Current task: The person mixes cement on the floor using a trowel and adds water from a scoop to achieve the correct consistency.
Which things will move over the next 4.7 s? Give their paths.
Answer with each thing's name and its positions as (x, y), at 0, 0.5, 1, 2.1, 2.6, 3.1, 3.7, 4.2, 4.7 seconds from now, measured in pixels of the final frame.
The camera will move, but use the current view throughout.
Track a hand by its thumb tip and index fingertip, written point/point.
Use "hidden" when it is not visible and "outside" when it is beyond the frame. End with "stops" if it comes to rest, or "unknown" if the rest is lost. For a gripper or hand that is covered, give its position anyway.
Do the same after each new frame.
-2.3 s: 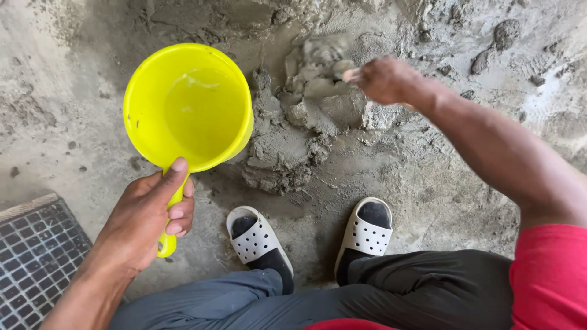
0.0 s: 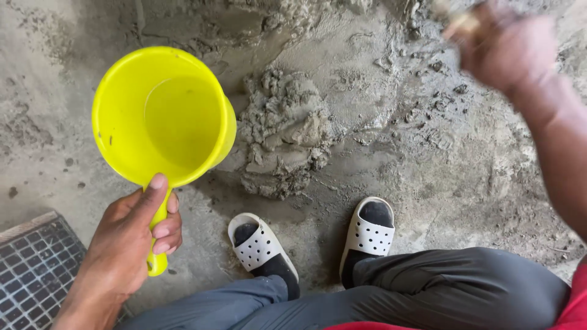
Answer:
yellow plastic water scoop: (162, 124) (166, 130) (174, 126) (176, 130) (177, 123) (171, 114) (179, 117) (185, 121) (179, 122)
trowel with wooden handle: (456, 18) outside outside outside hidden hidden (372, 49) (378, 75) (399, 27)
left hand: (159, 181)/(173, 210) (164, 184)/(178, 211) (170, 175)/(183, 202) (176, 179)/(182, 209) (176, 176)/(185, 205) (172, 172)/(180, 202) (181, 172)/(184, 202) (182, 175)/(187, 207) (175, 174)/(179, 208)
right hand: (461, 24)/(442, 33) outside outside (465, 3)/outside unknown

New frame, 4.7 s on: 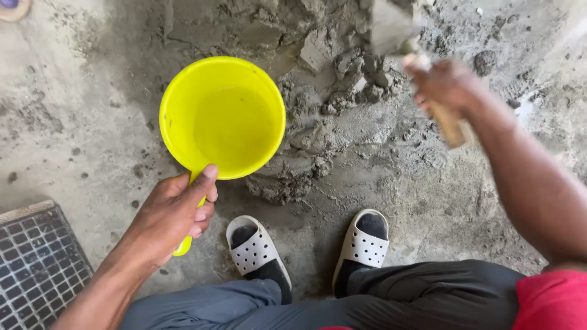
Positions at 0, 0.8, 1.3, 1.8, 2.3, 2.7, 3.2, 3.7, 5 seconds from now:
yellow plastic water scoop: (221, 124) (218, 124) (218, 125) (219, 123) (225, 126) (222, 126) (235, 133) (221, 131) (237, 123)
trowel with wooden handle: (413, 57) (396, 75) (415, 20) (443, 90) (406, 60) (407, 71) (402, 22) (404, 71) (397, 96)
left hand: (213, 170)/(213, 202) (210, 166)/(212, 199) (210, 170)/(213, 199) (212, 169)/(212, 199) (216, 170)/(216, 202) (216, 171)/(216, 202) (228, 181)/(223, 212) (217, 180)/(214, 209) (227, 173)/(222, 204)
right hand: (419, 71)/(412, 79) (397, 68)/(394, 83) (439, 18)/(439, 12) (455, 92)/(467, 93) (406, 56)/(435, 79) (418, 73)/(427, 70) (418, 25)/(425, 20) (427, 73)/(408, 68) (410, 106)/(413, 106)

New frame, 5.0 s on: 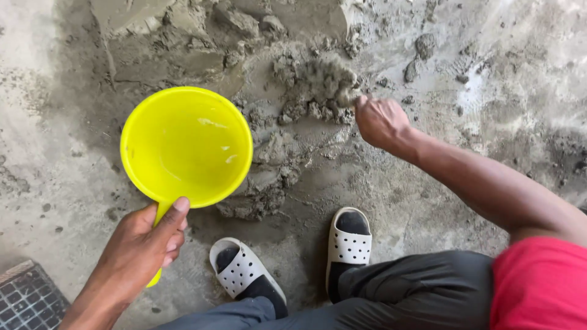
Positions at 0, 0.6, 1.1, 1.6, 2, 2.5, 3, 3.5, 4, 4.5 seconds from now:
yellow plastic water scoop: (185, 153) (184, 156) (174, 167) (174, 166) (169, 162) (187, 160) (275, 101) (303, 81) (317, 78) (294, 102)
trowel with wooden handle: (351, 97) (405, 66) (414, 93) (434, 81) (353, 107) (362, 108) (367, 114) (369, 127) (371, 122) (396, 107)
left hand: (182, 206)/(182, 238) (180, 209)/(179, 242) (173, 219)/(174, 250) (173, 222)/(173, 256) (171, 218)/(175, 251) (186, 212)/(183, 243) (278, 160)/(263, 178) (306, 134)/(292, 140) (320, 130)/(303, 136) (285, 141)/(285, 161)
right hand: (365, 106)/(368, 105) (412, 81)/(427, 93) (415, 115)/(419, 115) (434, 90)/(431, 98) (361, 117)/(366, 108) (376, 115)/(398, 120) (365, 136)/(373, 143) (367, 151)/(379, 152) (368, 147)/(377, 148) (403, 117)/(399, 130)

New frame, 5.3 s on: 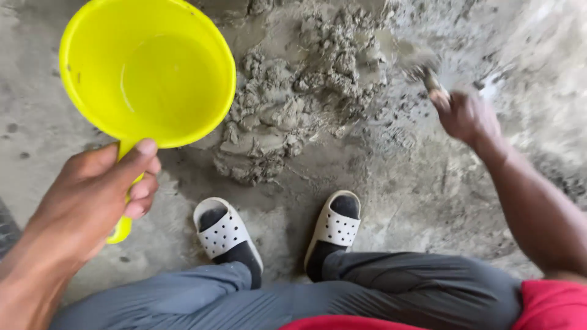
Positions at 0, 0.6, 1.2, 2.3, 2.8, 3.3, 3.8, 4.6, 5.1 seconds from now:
yellow plastic water scoop: (147, 78) (111, 84) (121, 93) (133, 85) (134, 85) (136, 89) (131, 75) (157, 77) (153, 66)
trowel with wooden handle: (434, 87) (370, 87) (371, 98) (353, 83) (375, 77) (388, 143) (400, 70) (381, 71) (384, 94)
left hand: (150, 146)/(157, 170) (121, 150)/(135, 179) (129, 149)/(140, 178) (142, 142)/(151, 171) (141, 142)/(149, 172) (142, 152)/(148, 185) (138, 143)/(144, 175) (160, 145)/(163, 175) (157, 136)/(161, 166)
right hand: (432, 90)/(453, 118) (368, 99)/(377, 111) (374, 103)/(379, 116) (354, 90)/(360, 104) (395, 92)/(400, 88) (405, 150)/(419, 146) (400, 61)/(398, 86) (387, 69)/(378, 70) (401, 100)/(392, 108)

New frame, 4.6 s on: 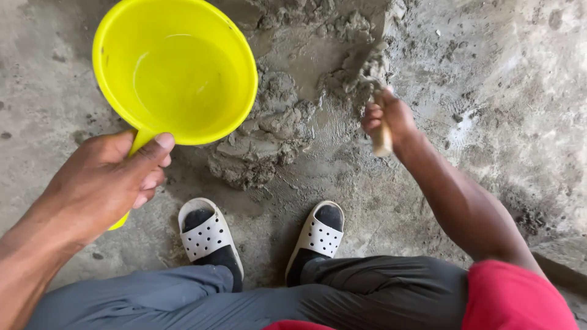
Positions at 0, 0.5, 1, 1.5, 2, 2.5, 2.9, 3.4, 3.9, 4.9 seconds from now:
yellow plastic water scoop: (173, 76) (172, 66) (162, 77) (173, 73) (165, 76) (165, 71) (161, 79) (169, 73) (168, 75) (178, 82)
trowel with wooden handle: (378, 90) (376, 111) (393, 107) (370, 101) (376, 104) (388, 59) (409, 66) (414, 81) (405, 110) (369, 125)
left hand: (170, 144)/(168, 176) (169, 135)/(169, 166) (164, 141)/(162, 174) (170, 138)/(165, 171) (163, 136)/(160, 169) (157, 142)/(157, 173) (154, 147)/(153, 178) (161, 144)/(161, 174) (162, 143)/(161, 173) (170, 145)/(165, 178)
right hand: (383, 89)/(375, 88) (392, 118)/(383, 125) (412, 111)/(403, 118) (383, 113)/(399, 117) (403, 119)/(414, 118) (402, 71)/(409, 73) (423, 81)/(412, 71) (440, 113)/(443, 103) (413, 121)/(419, 132) (376, 140)/(377, 149)

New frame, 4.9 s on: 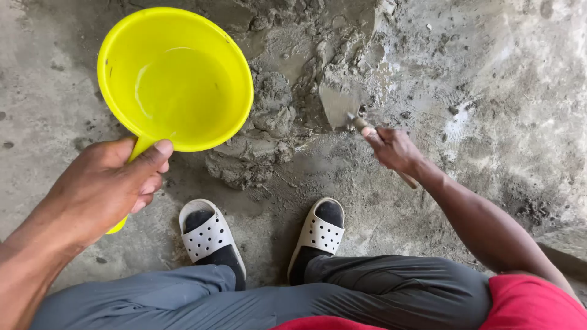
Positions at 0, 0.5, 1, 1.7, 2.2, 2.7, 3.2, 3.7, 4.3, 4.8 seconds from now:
yellow plastic water scoop: (173, 86) (153, 94) (163, 96) (170, 89) (174, 92) (174, 96) (164, 89) (172, 95) (168, 94) (168, 90)
trowel with wooden handle: (361, 126) (396, 113) (353, 135) (371, 121) (345, 119) (329, 123) (348, 90) (359, 75) (392, 76) (354, 93)
left hand: (167, 148)/(163, 180) (148, 156)/(147, 192) (159, 159)/(157, 191) (164, 155)/(163, 185) (168, 157)/(164, 186) (167, 157)/(164, 186) (160, 157)/(160, 184) (165, 158)/(164, 187) (162, 157)/(160, 187) (160, 151)/(157, 184)
right hand: (369, 140)/(371, 148) (414, 123)/(401, 120) (350, 139)/(353, 155) (377, 134)/(375, 130) (347, 124)/(364, 143) (332, 127)/(348, 138) (355, 97)/(350, 104) (363, 81)/(362, 94) (395, 85)/(406, 97) (364, 96)/(359, 86)

